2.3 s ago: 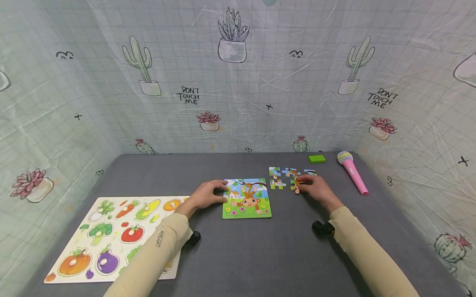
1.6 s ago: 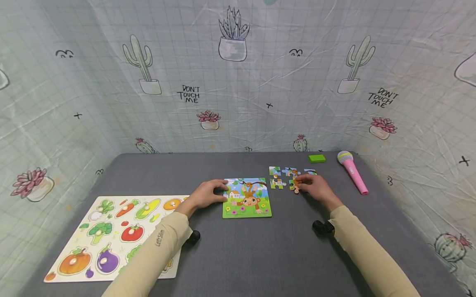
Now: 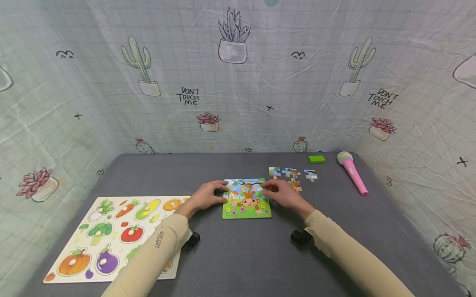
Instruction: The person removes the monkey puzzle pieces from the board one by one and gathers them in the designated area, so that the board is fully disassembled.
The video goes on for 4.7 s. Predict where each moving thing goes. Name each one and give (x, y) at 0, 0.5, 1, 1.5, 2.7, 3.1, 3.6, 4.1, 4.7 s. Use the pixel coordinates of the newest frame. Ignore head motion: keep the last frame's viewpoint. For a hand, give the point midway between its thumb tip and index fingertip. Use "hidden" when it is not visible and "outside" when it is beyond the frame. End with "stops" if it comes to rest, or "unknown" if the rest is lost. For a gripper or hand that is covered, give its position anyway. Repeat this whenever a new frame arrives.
blue and green edge puzzle piece: (260, 196) (261, 196) (261, 196) (261, 195) (262, 191) (273, 189) (297, 187) (313, 189) (312, 188)
right hand: (262, 191) (257, 197) (255, 200) (254, 200) (261, 192) (272, 189) (295, 187) (311, 187) (312, 189)

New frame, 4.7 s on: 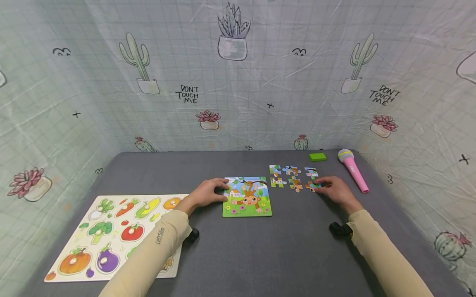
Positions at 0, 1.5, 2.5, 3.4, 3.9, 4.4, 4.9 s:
right hand: (313, 187) (263, 190) (230, 207) stops

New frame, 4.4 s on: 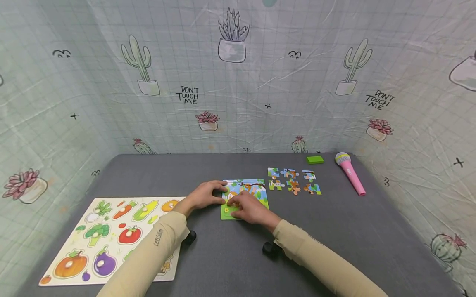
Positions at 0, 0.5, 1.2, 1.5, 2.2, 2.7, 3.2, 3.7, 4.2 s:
green corner puzzle piece with yellow flower: (228, 210) (229, 209) (238, 205) (253, 205) (282, 202) (277, 201) stops
right hand: (228, 211) (227, 210) (238, 205) (250, 204) (280, 202) (275, 201) (277, 202) (277, 202) (271, 195)

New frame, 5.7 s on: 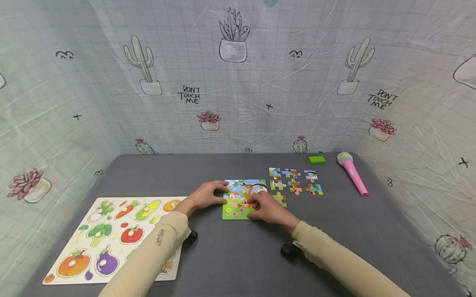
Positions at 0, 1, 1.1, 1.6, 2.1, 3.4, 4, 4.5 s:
green edge puzzle piece with pink flower: (244, 212) (242, 210) (242, 210) (244, 209) (244, 206) (285, 201) (298, 203) (298, 201)
right hand: (247, 211) (245, 211) (245, 211) (245, 209) (246, 205) (283, 199) (299, 201) (299, 201)

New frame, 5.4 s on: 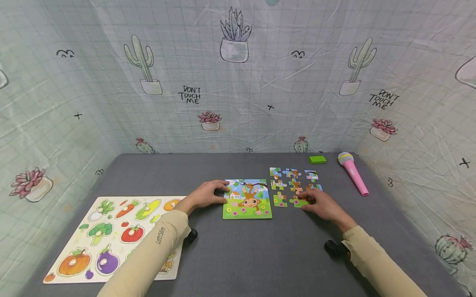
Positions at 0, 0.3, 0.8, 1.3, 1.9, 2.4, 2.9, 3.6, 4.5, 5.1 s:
right hand: (299, 202) (285, 197) (258, 208) (258, 212) (258, 212) (258, 214) (257, 214) (257, 216) (256, 215) (260, 208)

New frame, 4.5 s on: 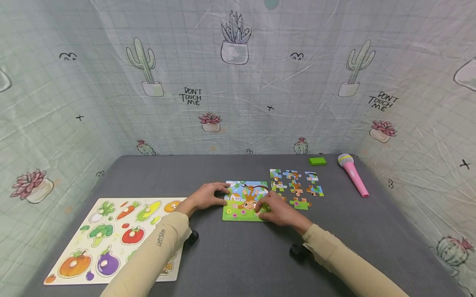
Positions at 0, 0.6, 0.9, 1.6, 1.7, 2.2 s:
green corner puzzle piece with monkey hand: (263, 210) (264, 209) (277, 210) (316, 207) (318, 206) hidden
right hand: (257, 216) (260, 209) (272, 210) (310, 208) (312, 207) unknown

